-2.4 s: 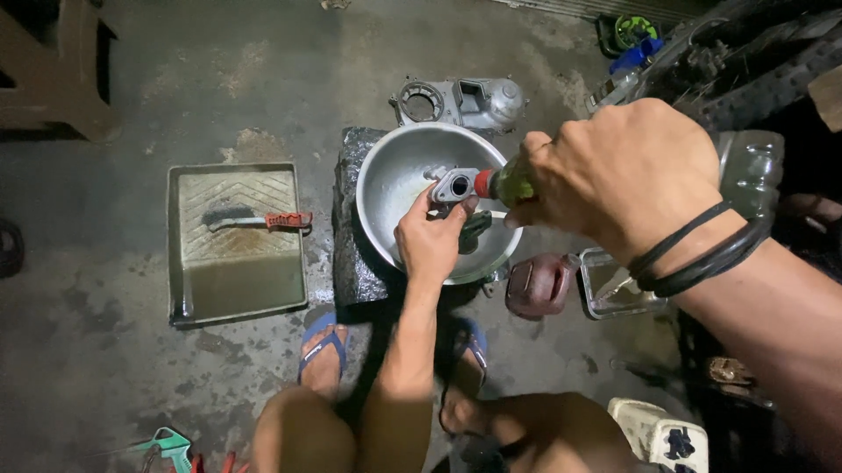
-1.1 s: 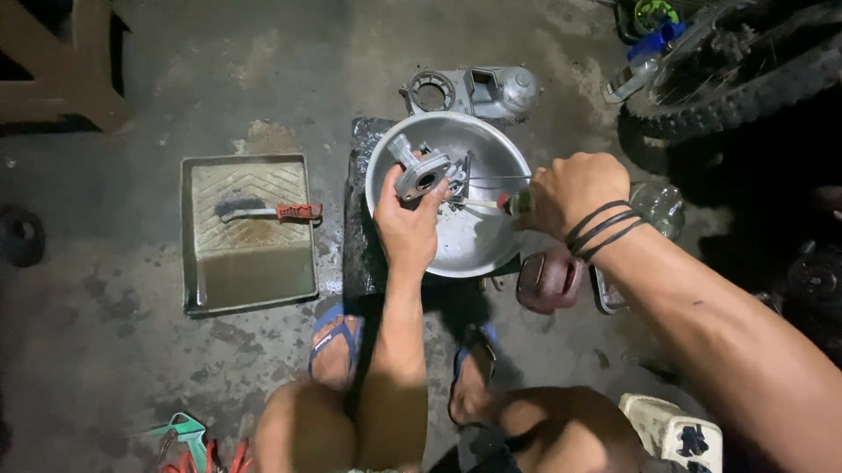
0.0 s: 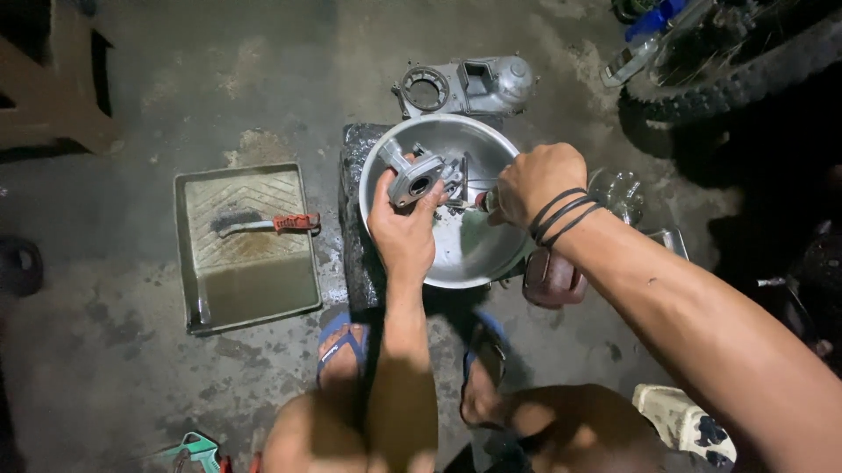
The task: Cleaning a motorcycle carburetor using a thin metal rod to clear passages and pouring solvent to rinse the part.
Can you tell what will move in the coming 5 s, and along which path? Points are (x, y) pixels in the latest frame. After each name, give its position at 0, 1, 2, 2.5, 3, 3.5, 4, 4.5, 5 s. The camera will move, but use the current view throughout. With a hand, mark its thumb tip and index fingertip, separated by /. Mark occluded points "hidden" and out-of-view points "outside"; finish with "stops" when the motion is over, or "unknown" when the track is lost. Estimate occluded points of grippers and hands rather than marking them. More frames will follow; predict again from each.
grey metal carburetor: (418, 177) (435, 177) (451, 207) (481, 222) (487, 225) (471, 232) (470, 238) (463, 243) (471, 244)
green plastic bottle with red cap: (563, 200) (618, 190) (662, 118) (680, 177) (755, 267) (739, 275) (743, 285) (741, 289) (735, 287)
left hand: (441, 181)/(406, 160) (453, 194)/(419, 171) (420, 190)/(437, 178) (456, 205)/(483, 196) (459, 212)/(481, 200) (443, 223)/(472, 211) (444, 232)/(476, 219) (440, 238)/(471, 222) (445, 236)/(478, 215)
right hand: (518, 195)/(523, 181) (573, 212)/(583, 158) (681, 139)/(711, 17) (824, 155)/(735, 131) (686, 302)/outside (754, 252)/(750, 264) (790, 250)/(750, 284) (781, 246)/(729, 299) (794, 265)/(766, 252)

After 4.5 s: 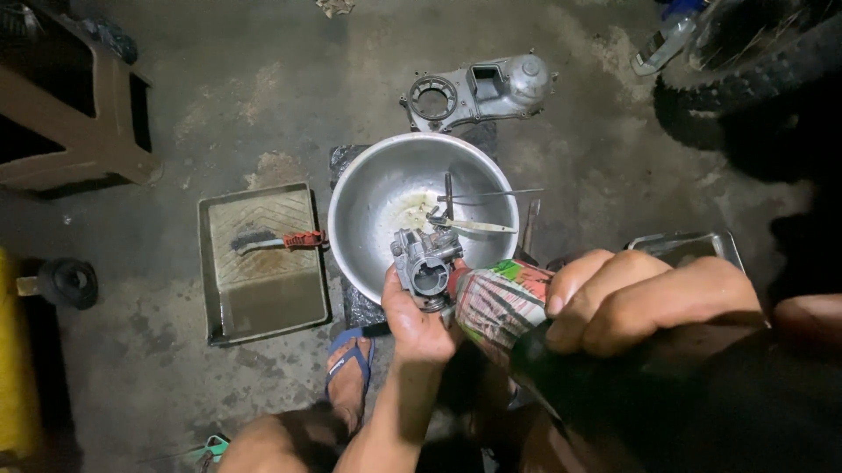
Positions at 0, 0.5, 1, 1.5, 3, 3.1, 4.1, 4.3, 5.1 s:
grey metal carburetor: (426, 264) (429, 266) (432, 262) (439, 265) (442, 271) (441, 270) (442, 267) (446, 261) (456, 245)
green plastic bottle with red cap: (599, 368) (625, 355) (610, 365) (617, 352) (620, 345) (620, 345) (637, 342) (634, 335) (648, 310)
left hand: (403, 259)/(433, 242) (402, 258)/(437, 236) (397, 247)/(442, 227) (392, 244)/(459, 233) (426, 314)/(459, 262) (428, 317)/(457, 263) (437, 310)/(485, 228) (442, 303)/(491, 231) (452, 259)/(459, 262)
right hand: (634, 322)/(602, 373) (691, 335)/(670, 313) (656, 334)/(638, 343) (652, 337)/(647, 336) (687, 306)/(663, 313) (662, 326)/(668, 315) (678, 324)/(671, 326) (694, 316)/(690, 296) (672, 347)/(677, 257)

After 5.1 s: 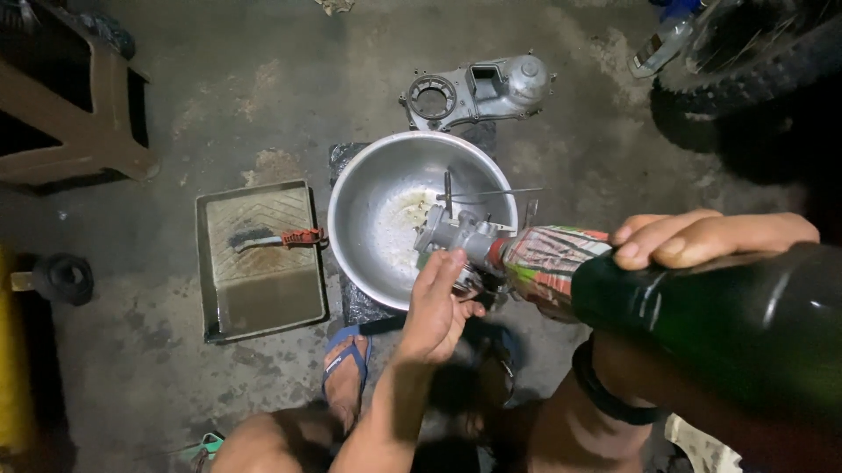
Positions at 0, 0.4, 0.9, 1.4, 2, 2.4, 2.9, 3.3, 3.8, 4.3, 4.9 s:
grey metal carburetor: (460, 243) (452, 246) (461, 230) (451, 236) (446, 235) (439, 235) (442, 240) (436, 231) (436, 233) (433, 231) (425, 226)
green plastic bottle with red cap: (658, 305) (657, 316) (654, 320) (642, 333) (622, 354) (607, 357) (624, 358) (631, 361) (629, 368) (630, 356) (623, 339)
left hand: (456, 257)/(463, 260) (423, 244)/(438, 237) (449, 255)/(440, 233) (422, 241)/(426, 226) (412, 236)/(421, 232) (409, 231)/(421, 235) (417, 239)/(414, 247) (403, 232)/(406, 243) (406, 234)/(409, 243) (395, 235)/(402, 242) (379, 239)/(396, 222)
right hand: (683, 341)/(685, 253) (745, 421)/(704, 269) (667, 359)/(760, 250) (665, 340)/(663, 277) (615, 365)/(674, 292) (639, 401)/(736, 310) (651, 382)/(761, 301) (659, 354)/(674, 336) (625, 374)/(660, 340) (625, 373)/(655, 328) (682, 449)/(729, 281)

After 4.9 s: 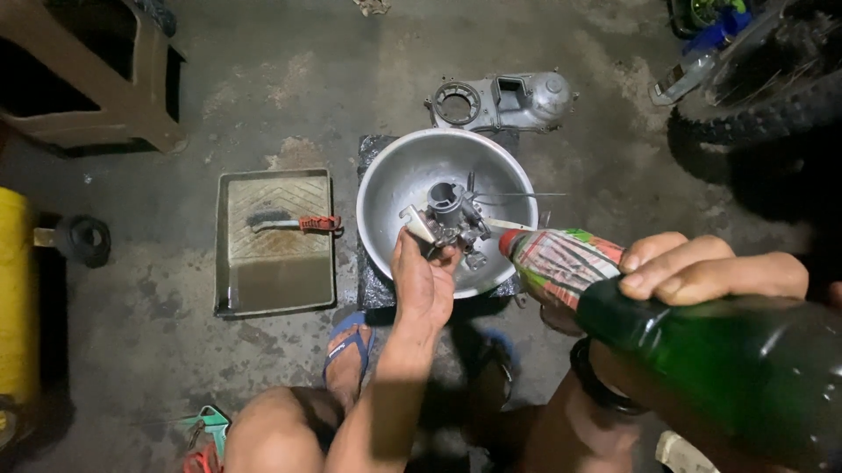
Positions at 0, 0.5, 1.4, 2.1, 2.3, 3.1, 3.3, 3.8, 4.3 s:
grey metal carburetor: (450, 221) (443, 216) (467, 224) (490, 210) (484, 205) (478, 201) (464, 190) (452, 194) (446, 228)
green plastic bottle with red cap: (658, 322) (668, 276) (699, 288) (702, 302) (692, 293) (732, 278) (703, 270) (674, 271) (654, 273)
left hand: (405, 229)/(422, 215) (406, 227)/(418, 214) (425, 219)/(454, 209) (493, 262)/(484, 232) (480, 259)/(479, 231) (456, 256)/(469, 235) (456, 246)/(458, 221) (465, 243)/(461, 211) (478, 241)/(464, 211)
right hand: (710, 421)/(762, 273) (755, 394)/(794, 221) (782, 412)/(756, 250) (788, 420)/(766, 248) (781, 401)/(742, 252) outside/(782, 253) outside (801, 423)/(813, 211) (794, 411)/(791, 210)

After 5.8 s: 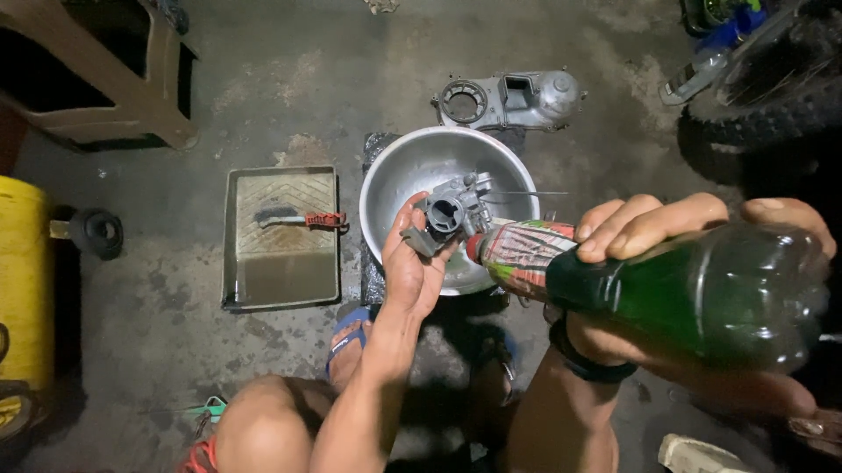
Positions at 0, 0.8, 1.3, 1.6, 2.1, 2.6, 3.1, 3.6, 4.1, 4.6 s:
green plastic bottle with red cap: (638, 282) (634, 280) (632, 281) (639, 281) (641, 283) (638, 287) (634, 287) (633, 296) (657, 296) (668, 287)
left hand: (415, 209)/(424, 192) (416, 217)/(416, 201) (413, 220)/(417, 191) (413, 217)/(419, 192) (416, 226)/(435, 212) (420, 225)/(437, 210) (405, 220)/(418, 206) (405, 220)/(411, 208) (399, 217)/(409, 218) (398, 222)/(410, 211)
right hand: (806, 442)/(778, 208) (757, 400)/(734, 212) (798, 423)/(751, 203) (778, 419)/(752, 214) (759, 415)/(761, 215) (695, 353)/(658, 244) (706, 376)/(758, 223) (663, 392)/(755, 253) (659, 377)/(791, 250) (748, 424)/(784, 238)

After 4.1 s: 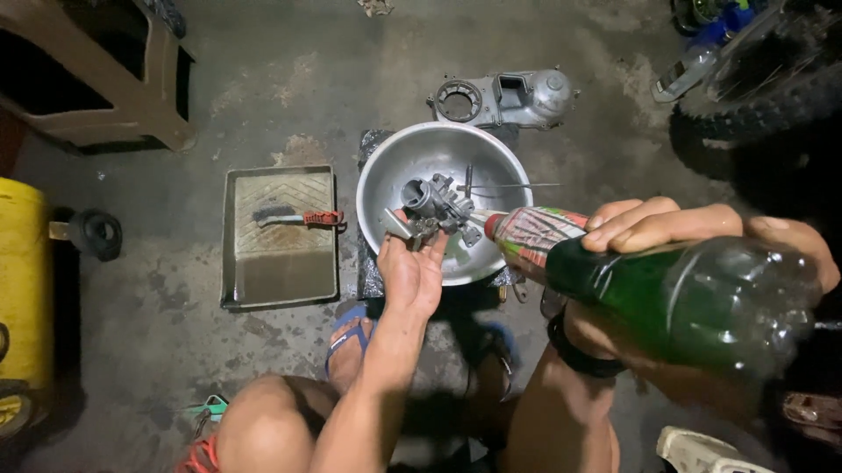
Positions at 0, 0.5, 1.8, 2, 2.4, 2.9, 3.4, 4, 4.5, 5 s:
grey metal carburetor: (433, 210) (431, 209) (430, 206) (428, 204) (462, 210) (442, 201) (457, 206) (458, 211) (460, 216) (426, 166)
green plastic bottle with red cap: (637, 279) (648, 270) (628, 269) (610, 260) (655, 231) (670, 230) (628, 279) (633, 303) (643, 306) (598, 116)
left hand: (395, 217)/(404, 217) (393, 221)/(406, 211) (402, 219)/(411, 217) (402, 217)/(409, 213) (460, 249)/(448, 214) (422, 192)/(435, 172) (472, 230)/(450, 185) (482, 224)/(450, 186) (485, 227)/(457, 194) (439, 169)/(402, 130)
right hand: (640, 355)/(758, 230) (723, 396)/(753, 221) (659, 351)/(709, 205) (644, 366)/(701, 223) (730, 297)/(773, 183) (771, 309)/(814, 187) (721, 431)/(694, 230) (727, 466)/(747, 248) (757, 468)/(797, 253) (678, 77)/(674, 91)

